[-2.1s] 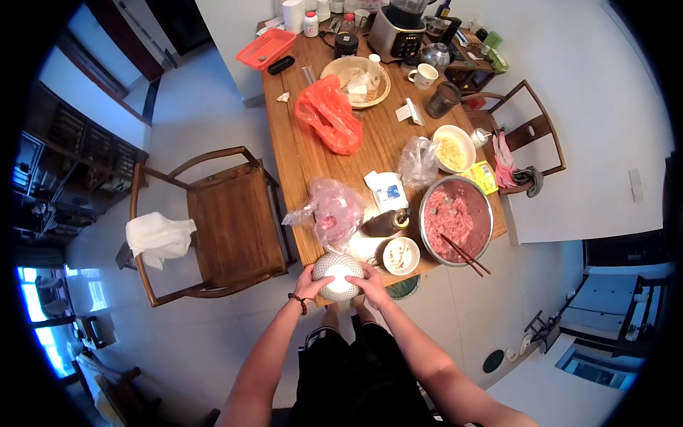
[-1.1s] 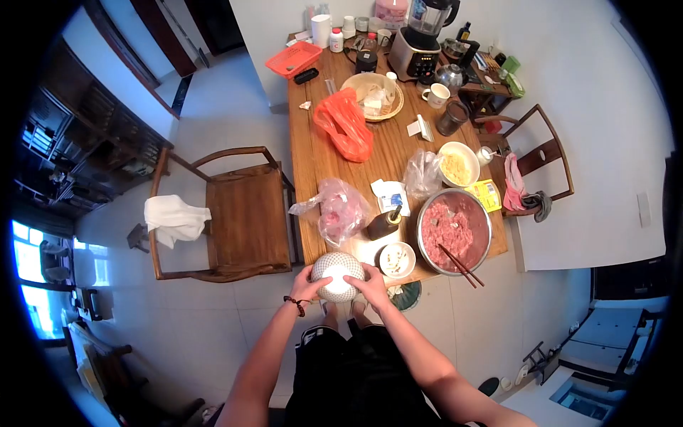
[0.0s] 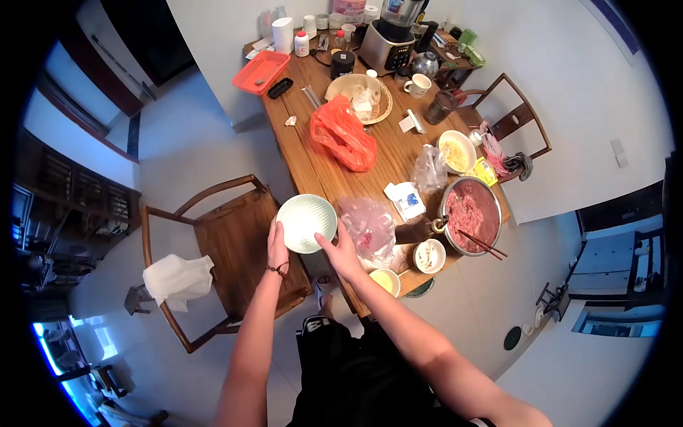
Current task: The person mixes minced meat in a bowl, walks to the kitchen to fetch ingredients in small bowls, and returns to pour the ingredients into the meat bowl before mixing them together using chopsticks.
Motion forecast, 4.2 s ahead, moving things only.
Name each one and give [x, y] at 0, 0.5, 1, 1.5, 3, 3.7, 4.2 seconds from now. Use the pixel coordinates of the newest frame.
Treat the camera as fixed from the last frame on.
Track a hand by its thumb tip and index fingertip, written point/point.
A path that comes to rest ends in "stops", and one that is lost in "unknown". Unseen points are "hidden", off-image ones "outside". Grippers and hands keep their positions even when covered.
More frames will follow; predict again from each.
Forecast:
pale green patterned bowl: [306, 223] [318, 196] [328, 191] [330, 191] hidden hidden hidden
left hand: [277, 221]/[285, 211] [294, 192]/[297, 187] [308, 186]/[303, 180] [336, 298]/[342, 298] [585, 265]/[578, 267] [607, 223]/[603, 225] [612, 189]/[609, 191]
right hand: [317, 234]/[329, 216] [325, 197]/[345, 196] [338, 260]/[344, 244] [429, 296]/[425, 296] [589, 289]/[587, 286] [611, 238]/[610, 237] [621, 193]/[620, 192]

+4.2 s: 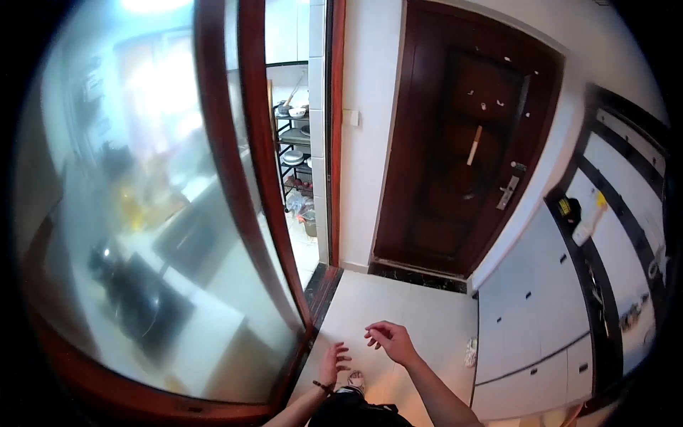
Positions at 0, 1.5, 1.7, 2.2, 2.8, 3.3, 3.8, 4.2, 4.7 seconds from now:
pale green patterned bowl: hidden [190, 173] [190, 173] [190, 173] [200, 161] [254, 152] [316, 180] [397, 227] [430, 345]
left hand: [333, 344]/[342, 344] [232, 178]/[235, 182] [214, 175]/[218, 179] [189, 175]/[189, 179] [193, 159]/[194, 164] [254, 147]/[258, 152] [319, 172]/[325, 179] [404, 220]/[408, 230] [447, 340]/[445, 350]
right hand: [370, 333]/[366, 331] [240, 163]/[239, 167] [227, 161]/[226, 165] [196, 167]/[198, 171] [204, 158]/[205, 159] [251, 154]/[254, 155] [309, 182]/[312, 186] [387, 226]/[388, 231] [413, 341]/[411, 347]

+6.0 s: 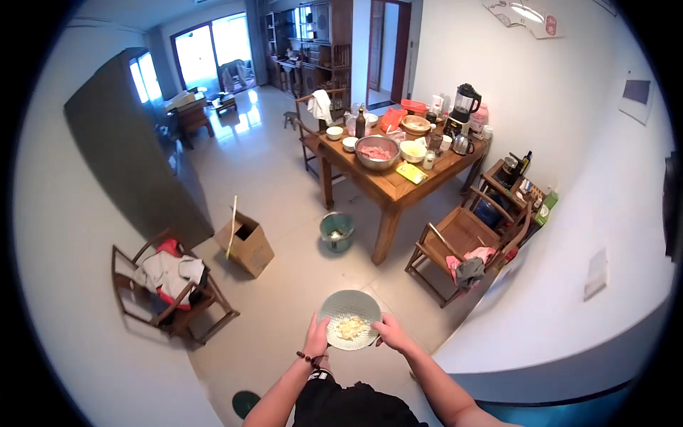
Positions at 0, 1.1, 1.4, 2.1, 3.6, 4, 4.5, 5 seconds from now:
pale green patterned bowl: [350, 319] [377, 116] [382, 119] [383, 119] [380, 124] [381, 121] [381, 118] [379, 116]
left hand: [326, 319]/[330, 311] [367, 119]/[375, 113] [370, 117]/[378, 112] [372, 119]/[380, 112] [372, 121]/[375, 118] [371, 120]/[376, 115] [370, 117]/[375, 112] [368, 116]/[373, 109]
right hand: [372, 326]/[366, 325] [383, 119]/[383, 116] [377, 128]/[378, 125] [379, 130]/[379, 130] [379, 125]/[383, 122] [380, 121]/[380, 118] [378, 129]/[377, 124] [383, 134]/[382, 130]

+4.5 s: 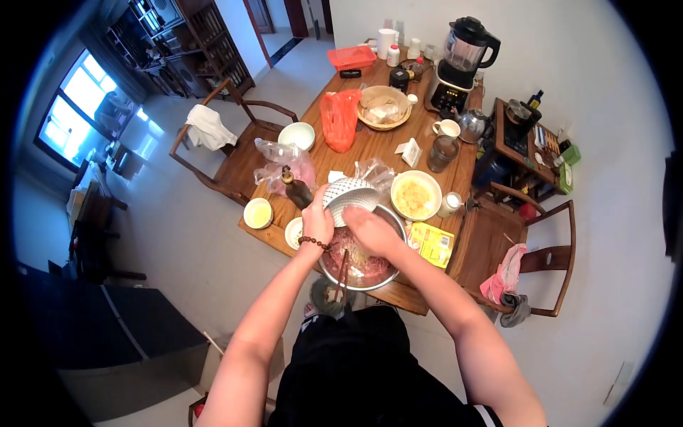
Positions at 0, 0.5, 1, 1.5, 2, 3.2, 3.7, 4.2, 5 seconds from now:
pale green patterned bowl: [350, 200] [345, 202] [347, 200] [344, 199] [273, 226] [258, 107] [324, 138] [329, 156] [325, 156]
left hand: [323, 208]/[327, 186] [318, 212]/[322, 186] [322, 213]/[323, 187] [319, 210]/[318, 186] [262, 240]/[262, 226] [242, 100]/[251, 100] [319, 126]/[326, 126] [325, 145]/[328, 143] [249, 165]/[249, 166]
right hand: [355, 229]/[347, 214] [368, 232]/[362, 224] [351, 239]/[348, 218] [367, 240]/[370, 237] [296, 241]/[298, 233] [258, 125]/[268, 125] [315, 137]/[324, 159] [325, 149]/[324, 172] [243, 197]/[260, 198]

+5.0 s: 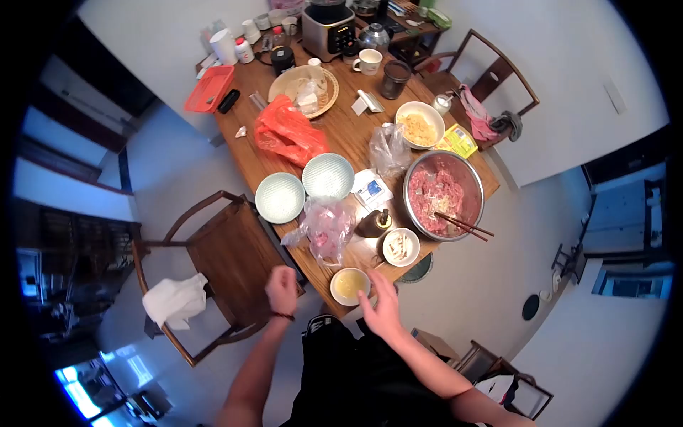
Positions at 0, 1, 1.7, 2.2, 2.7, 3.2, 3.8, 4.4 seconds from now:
small white bowl: [350, 286] [358, 285] [446, 246] [436, 208] [448, 189] [467, 179] [474, 179] [463, 185]
left hand: [291, 271]/[291, 272] [346, 296]/[337, 285] [428, 258]/[417, 247] [425, 216]/[411, 204] [445, 195]/[440, 171] [462, 198]/[473, 171] [467, 202]/[482, 173] [460, 199]/[464, 171]
right hand: [364, 291]/[374, 269] [375, 286]/[371, 284] [466, 243]/[454, 233] [488, 222]/[484, 200] [485, 241]/[477, 229] [492, 235]/[487, 227] [496, 225]/[494, 219] [493, 217]/[491, 215]

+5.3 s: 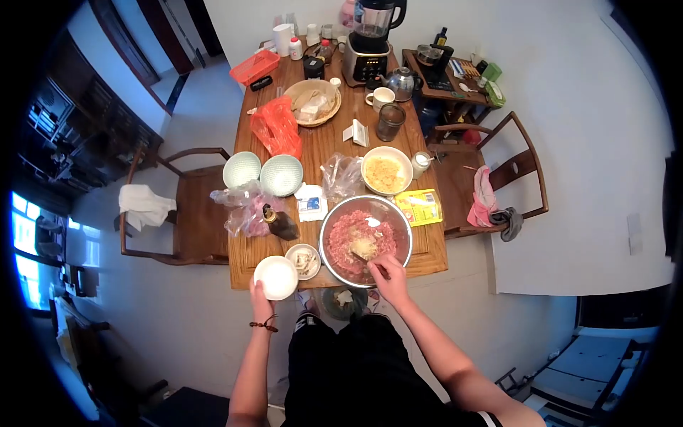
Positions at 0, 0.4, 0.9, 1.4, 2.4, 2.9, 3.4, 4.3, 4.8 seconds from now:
small white bowl: [275, 278] [264, 269] [265, 265] stops
pair of dark wooden chopsticks: [368, 263] [355, 260] [366, 251] [390, 235] [348, 244] [344, 225] [360, 207] [372, 209] [383, 216]
left hand: [258, 280]/[260, 270] [247, 271]/[248, 262] [253, 266]/[251, 259] [337, 267]/[336, 267] [342, 270]/[343, 265] [345, 270]/[345, 265] [344, 270]/[343, 264] stops
right hand: [371, 265]/[373, 264] [366, 258]/[368, 261] [377, 247]/[380, 253] [392, 237]/[396, 238] [348, 244]/[349, 244] [350, 227]/[350, 225] [366, 213]/[369, 214] [373, 209]/[377, 212] [386, 219]/[388, 221]

